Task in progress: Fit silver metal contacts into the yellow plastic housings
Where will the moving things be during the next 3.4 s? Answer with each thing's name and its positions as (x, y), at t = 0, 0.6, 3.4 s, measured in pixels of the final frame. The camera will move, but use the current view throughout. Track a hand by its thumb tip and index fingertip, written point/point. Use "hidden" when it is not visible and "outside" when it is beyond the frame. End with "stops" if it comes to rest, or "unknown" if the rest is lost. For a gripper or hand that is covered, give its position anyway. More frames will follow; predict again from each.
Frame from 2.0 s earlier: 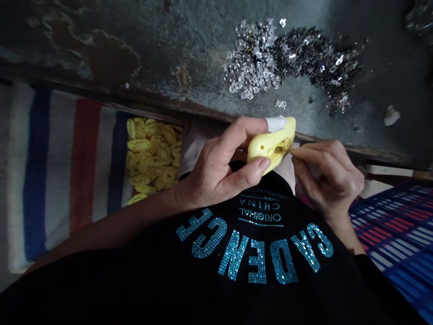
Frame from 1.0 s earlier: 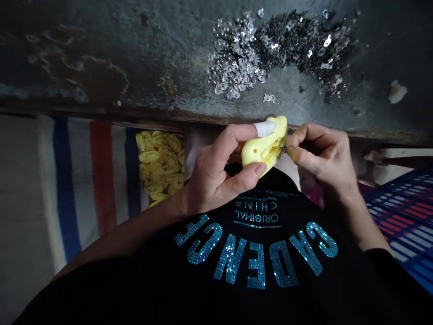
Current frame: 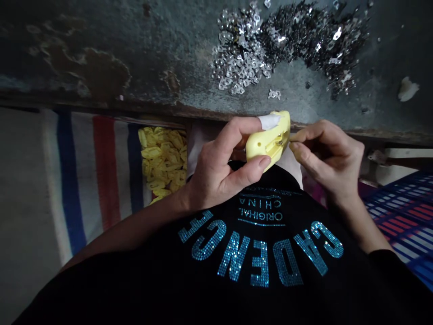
left hand: (269, 176)/(272, 124) (267, 173)/(271, 125) (134, 40)/(169, 65)
right hand: (288, 146)/(289, 148) (289, 154)/(276, 146) (199, 73)/outside

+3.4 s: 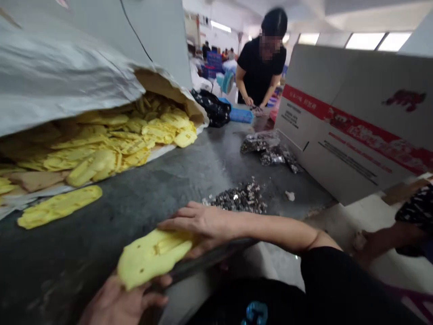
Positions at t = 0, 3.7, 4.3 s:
yellow plastic housing: (158, 255) (263, 262) (254, 255)
left hand: (151, 260)/(160, 251) (278, 259)/(253, 235) (254, 248)/(242, 240)
right hand: (180, 248)/(162, 218) (273, 199)/(275, 190) (290, 208)/(287, 206)

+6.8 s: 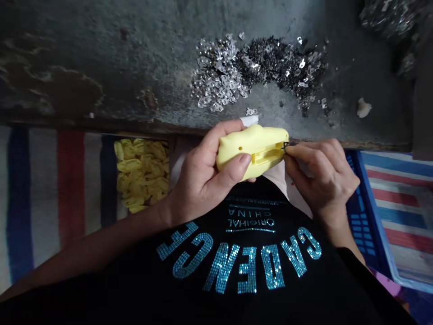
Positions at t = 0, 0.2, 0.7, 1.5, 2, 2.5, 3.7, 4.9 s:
yellow plastic housing: (253, 151) (251, 151) (244, 147) (279, 181) (295, 211) (248, 179) (206, 148) (224, 154)
small silver metal contact: (286, 146) (281, 148) (275, 140) hidden hidden hidden hidden hidden
left hand: (251, 163)/(252, 125) (250, 160)/(250, 128) (239, 151)/(237, 123) (266, 229)/(294, 147) (273, 261)/(310, 186) (245, 189)/(238, 178) (186, 148)/(193, 120) (220, 149)/(220, 127)
right hand: (287, 156)/(282, 154) (284, 154)/(279, 152) (286, 155)/(277, 151) (280, 162)/(285, 140) (306, 189)/(310, 158) (255, 193)/(260, 152) (281, 124)/(281, 130) (281, 144)/(282, 146)

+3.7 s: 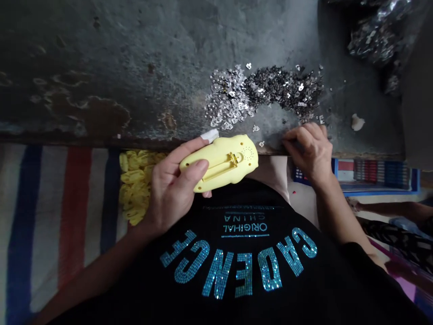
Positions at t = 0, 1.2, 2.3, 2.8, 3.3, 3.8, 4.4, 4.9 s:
yellow plastic housing: (219, 162) (235, 167) (252, 179) (254, 179) (252, 178) (249, 174) (250, 176) (254, 175)
small silver metal contact: hidden (281, 154) (267, 175) (268, 174) (265, 173) hidden hidden hidden
left hand: (202, 164)/(208, 138) (232, 163)/(230, 143) (253, 181)/(250, 152) (255, 182)/(255, 153) (255, 179)/(252, 153) (248, 171)/(247, 148) (250, 179)/(247, 150) (255, 187)/(253, 150)
right hand: (285, 138)/(284, 143) (285, 157)/(286, 158) (267, 180)/(276, 170) (267, 183)/(281, 168) (263, 179)/(278, 167) (272, 176)/(257, 173) (273, 178)/(259, 173) (266, 175)/(266, 151)

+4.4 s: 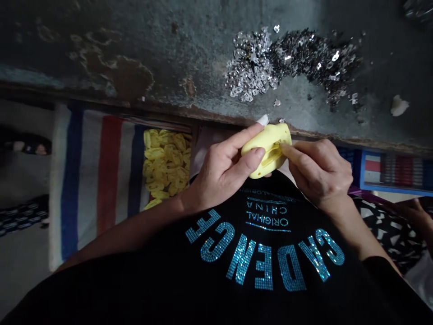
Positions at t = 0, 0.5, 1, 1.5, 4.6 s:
yellow plastic housing: (267, 150) (271, 150) (281, 150) (290, 165) hidden
left hand: (267, 150)/(265, 125) (272, 159)/(272, 123) (281, 172)/(296, 129) (290, 212)/(302, 134) unknown
right hand: (290, 157)/(277, 149) (284, 151)/(287, 125) (287, 151)/(288, 124) (291, 157)/(305, 127) (349, 148)/(348, 145)

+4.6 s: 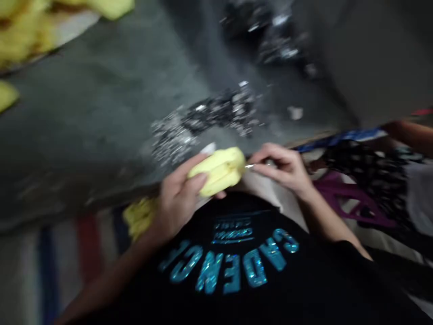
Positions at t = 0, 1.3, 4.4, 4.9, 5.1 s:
yellow plastic housing: hidden hidden (110, 16) (169, 31) (162, 23)
small silver metal contact: (249, 166) (219, 185) hidden hidden hidden
right hand: (244, 173)/(244, 169) (230, 187)/(219, 190) (112, 24)/(100, 4) (154, 40)/(154, 26) (155, 31)/(158, 18)

